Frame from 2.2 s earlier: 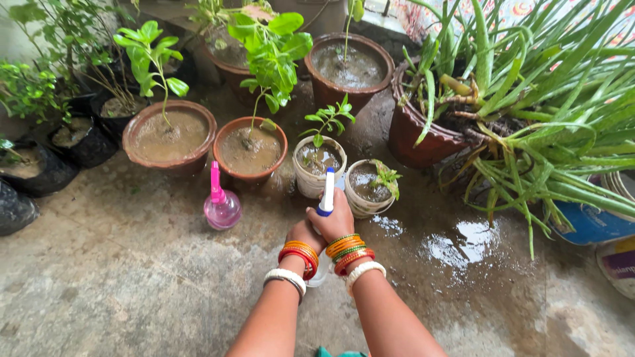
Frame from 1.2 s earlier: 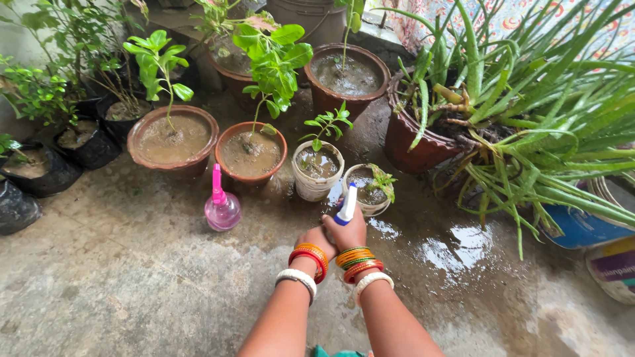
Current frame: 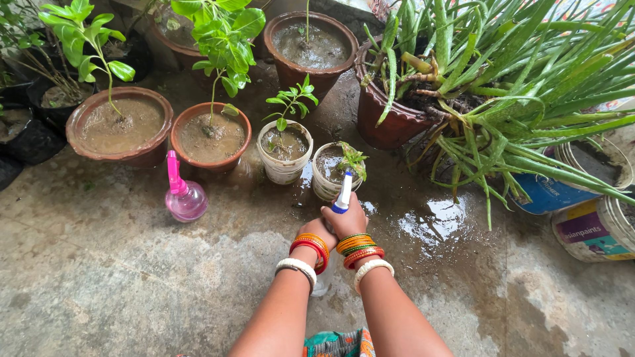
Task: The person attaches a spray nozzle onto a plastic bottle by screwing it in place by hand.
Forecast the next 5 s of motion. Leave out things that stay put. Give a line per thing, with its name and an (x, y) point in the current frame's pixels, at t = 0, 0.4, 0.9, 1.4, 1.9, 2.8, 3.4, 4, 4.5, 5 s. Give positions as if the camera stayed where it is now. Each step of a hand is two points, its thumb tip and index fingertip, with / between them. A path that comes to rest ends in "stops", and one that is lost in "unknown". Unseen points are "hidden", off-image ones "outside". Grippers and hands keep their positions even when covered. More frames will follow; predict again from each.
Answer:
clear spray bottle with white and blue nozzle: (337, 211) (336, 211) (337, 214) (303, 168) (222, 134) (244, 171) (243, 173) (238, 171) (225, 187) (243, 185)
left hand: (339, 231)/(332, 225) (337, 234)/(329, 227) (335, 236)/(326, 232) (311, 197)/(296, 185) (247, 166)/(227, 131) (259, 179)/(240, 151) (255, 178)/(237, 150) (246, 182)/(228, 155) (227, 187)/(205, 153) (248, 187)/(228, 161)
right hand: (323, 209)/(339, 200) (323, 211)/(342, 199) (323, 212)/(342, 202) (289, 161)/(315, 138) (189, 102)/(228, 61) (219, 130)/(240, 110) (216, 126)/(242, 106) (208, 123)/(229, 103) (200, 131)/(229, 116) (220, 137)/(241, 125)

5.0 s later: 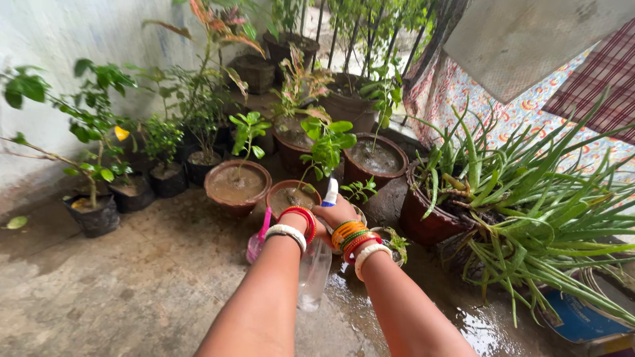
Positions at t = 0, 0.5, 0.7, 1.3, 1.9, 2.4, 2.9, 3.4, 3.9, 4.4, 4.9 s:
clear spray bottle with white and blue nozzle: (319, 248) (305, 242) (308, 236) (321, 227) stops
left hand: (324, 249)/(311, 228) (306, 244)/(293, 227) (314, 238)/(301, 220) (332, 233)/(316, 212) (332, 233)/(316, 213) (329, 232)/(311, 212) (330, 232)/(317, 212) (330, 232)/(315, 209) (332, 230)/(318, 211) (332, 231)/(316, 210) (332, 232)/(321, 212)
right hand: (314, 210)/(327, 205) (298, 206)/(312, 196) (303, 199)/(314, 191) (315, 192)/(332, 182) (312, 193)/(330, 182) (310, 193)/(327, 180) (312, 193)/(328, 181) (311, 192)/(328, 180) (311, 193)/(328, 185) stops

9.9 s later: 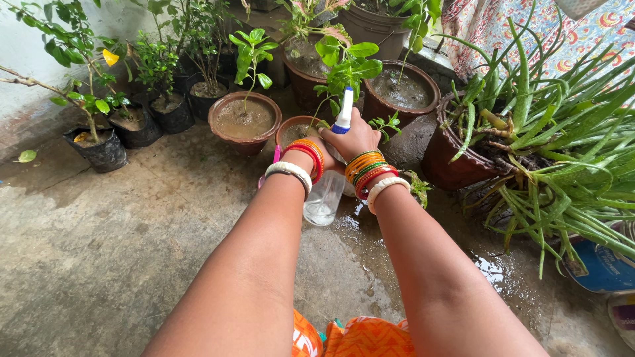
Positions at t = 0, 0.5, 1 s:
right hand: (321, 132)/(343, 122) (322, 130)/(345, 121) (327, 134)/(357, 114)

